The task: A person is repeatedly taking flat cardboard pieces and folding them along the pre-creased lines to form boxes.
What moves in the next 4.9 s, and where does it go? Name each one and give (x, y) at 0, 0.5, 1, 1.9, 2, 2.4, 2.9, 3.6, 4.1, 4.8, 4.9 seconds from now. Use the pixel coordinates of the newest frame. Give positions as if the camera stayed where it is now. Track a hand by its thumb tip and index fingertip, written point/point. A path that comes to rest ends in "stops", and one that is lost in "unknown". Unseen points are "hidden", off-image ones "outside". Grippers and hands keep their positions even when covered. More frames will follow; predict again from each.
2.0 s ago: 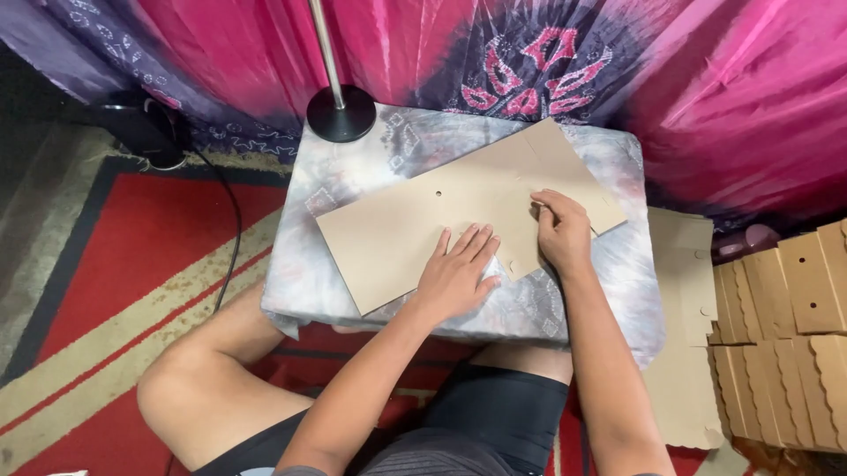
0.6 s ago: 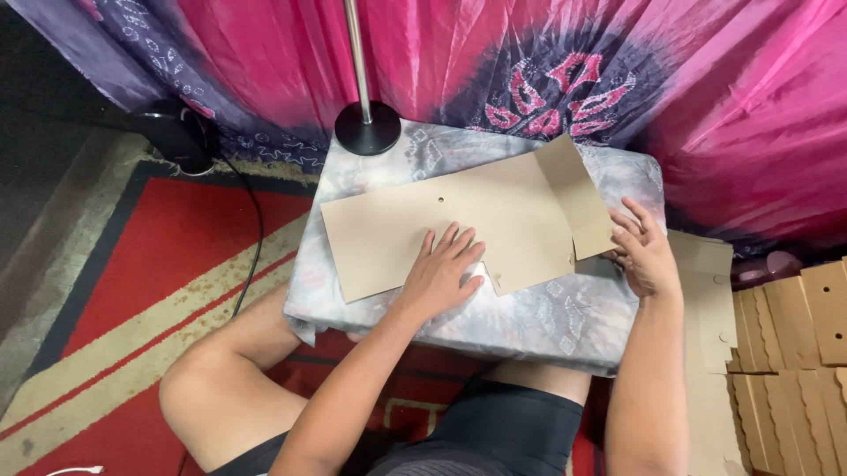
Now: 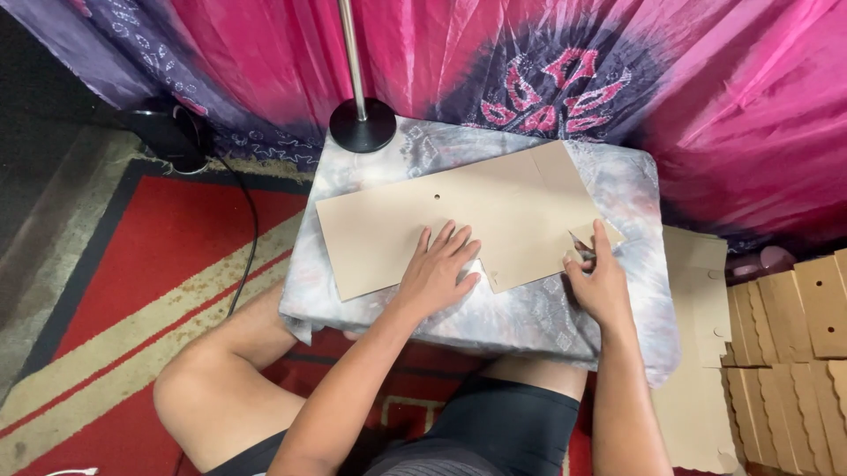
left hand: (477, 277)/(479, 244) (474, 273)/(479, 243) (467, 265)/(477, 236) (465, 256)/(470, 236) (465, 255)/(471, 237) (466, 257)/(472, 237) (493, 237)/(500, 213) (501, 221)/(521, 204) (497, 222)/(506, 190) stops
right hand: (567, 263)/(598, 225) (577, 248)/(595, 217) (579, 244)/(599, 214) (582, 267)/(605, 234) (575, 269)/(619, 236) (536, 244)/(570, 199) (504, 251)/(520, 218) (475, 290)/(490, 245) (526, 261)/(548, 227) (487, 282)/(506, 242) (480, 291)/(494, 248)

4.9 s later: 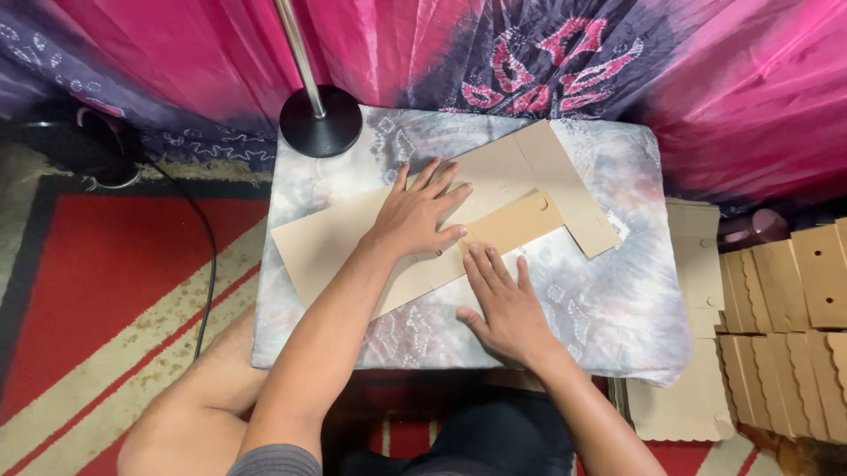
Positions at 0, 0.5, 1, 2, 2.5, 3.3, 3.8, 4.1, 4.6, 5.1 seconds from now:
flat brown cardboard box blank: (442, 219) (441, 219) (438, 217) (429, 221) (411, 224) (420, 224) (420, 217) stops
left hand: (465, 229)/(471, 188) (465, 229)/(470, 187) (481, 257)/(485, 222) (532, 271)/(519, 224) (438, 289)/(447, 257) (445, 300)/(454, 260) (436, 298)/(445, 254) (464, 293)/(470, 250) (450, 289)/(451, 246) (452, 299)/(455, 256)
right hand: (453, 312)/(465, 259) (464, 293)/(481, 243) (530, 226)/(524, 187) (528, 224)/(515, 190) (482, 269)/(473, 224) (474, 296)/(482, 255) (494, 288)/(493, 248) (471, 288)/(473, 250) (458, 291)/(462, 251) (460, 294)/(466, 253)

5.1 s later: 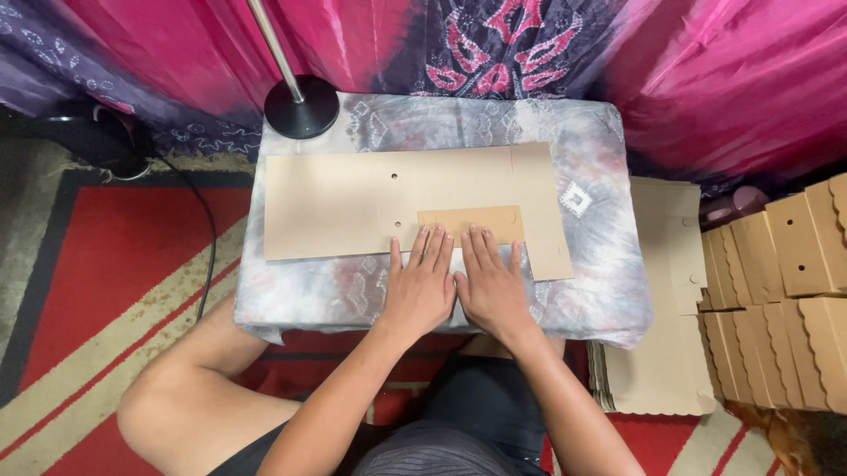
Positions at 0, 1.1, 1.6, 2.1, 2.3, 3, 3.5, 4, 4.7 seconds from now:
left hand: (448, 278)/(451, 237) (444, 254)/(453, 223) (435, 249)/(443, 215) (451, 251)/(457, 218) (423, 248)/(432, 217) (364, 206)/(382, 174) (381, 208)/(390, 182) (381, 208)/(389, 183) (385, 214)/(400, 192)
right hand: (457, 275)/(463, 236) (484, 256)/(484, 218) (482, 248)/(486, 212) (475, 250)/(480, 215) (510, 243)/(519, 209) (477, 232)/(483, 196) (417, 235)/(419, 200) (487, 199)/(496, 168) (511, 252)/(524, 218)

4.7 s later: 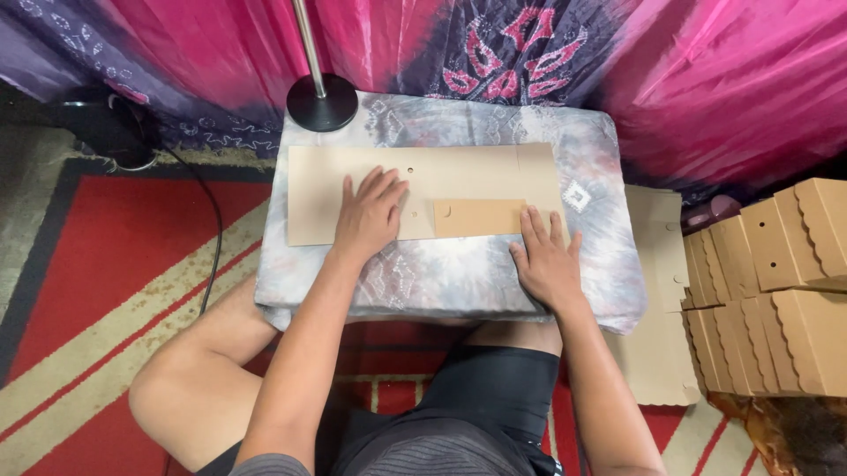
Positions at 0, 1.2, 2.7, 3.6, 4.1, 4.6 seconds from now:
left hand: (394, 206)/(408, 186) (517, 241)/(520, 211) (453, 258)/(453, 222) (438, 261)/(435, 228) (434, 261)/(437, 228) (431, 261)/(436, 228)
right hand: (512, 245)/(523, 215) (525, 248)/(526, 218) (529, 253)/(527, 219) (442, 265)/(453, 228) (463, 255)/(476, 222) (490, 249)/(506, 217)

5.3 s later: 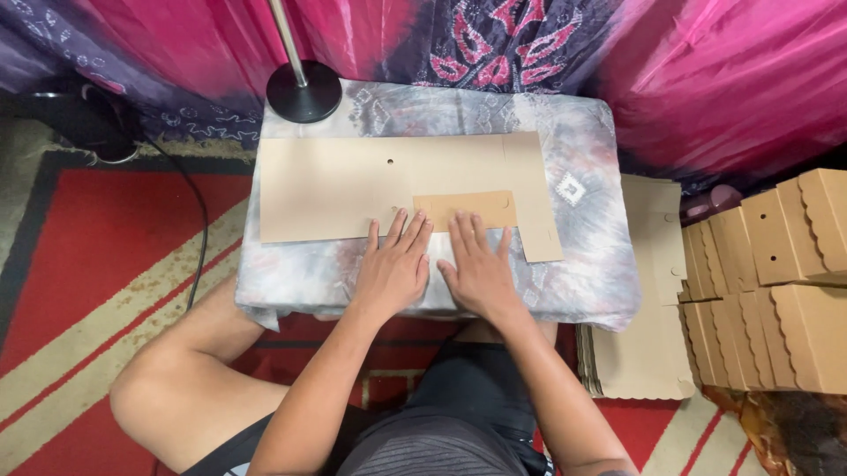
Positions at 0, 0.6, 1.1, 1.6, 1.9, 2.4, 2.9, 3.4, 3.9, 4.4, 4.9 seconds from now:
left hand: (424, 258)/(429, 224) (423, 257)/(429, 223) (423, 257)/(429, 223) (423, 257)/(428, 222) (423, 258)/(429, 223) (423, 259)/(428, 224) (424, 261)/(430, 226) (424, 260)/(429, 225) (423, 260)/(429, 225) (453, 253)/(452, 217) (433, 229)/(430, 197)
right hand: (439, 261)/(450, 222) (438, 264)/(449, 225) (462, 254)/(476, 221) (447, 257)/(464, 220) (476, 223)/(492, 193) (457, 248)/(473, 213) (450, 263)/(452, 229) (432, 270)/(434, 230) (469, 253)/(463, 220) (506, 230)/(499, 200) (504, 232)/(496, 202)

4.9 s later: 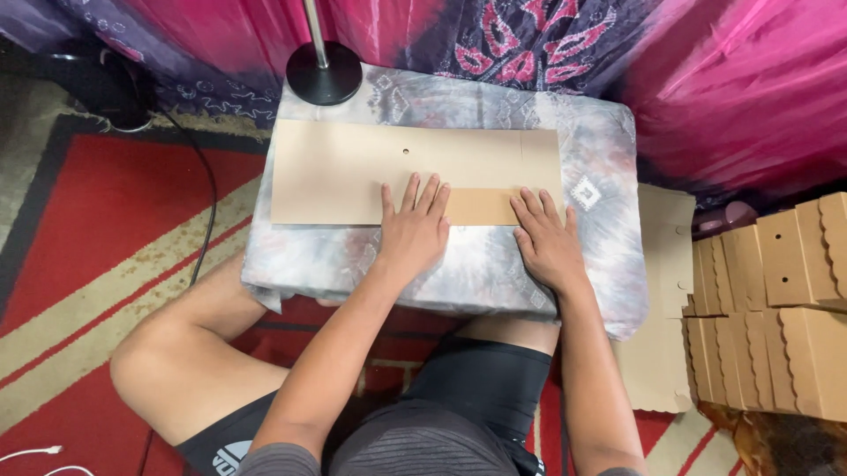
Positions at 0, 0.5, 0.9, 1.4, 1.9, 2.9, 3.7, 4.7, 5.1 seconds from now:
left hand: (446, 222)/(446, 189) (460, 233)/(455, 198) (494, 249)/(491, 212) (474, 252)/(464, 212) (469, 247)/(465, 211) (492, 269)/(489, 228) (496, 259)/(488, 220) (460, 242)/(452, 207) (510, 261)/(510, 223)

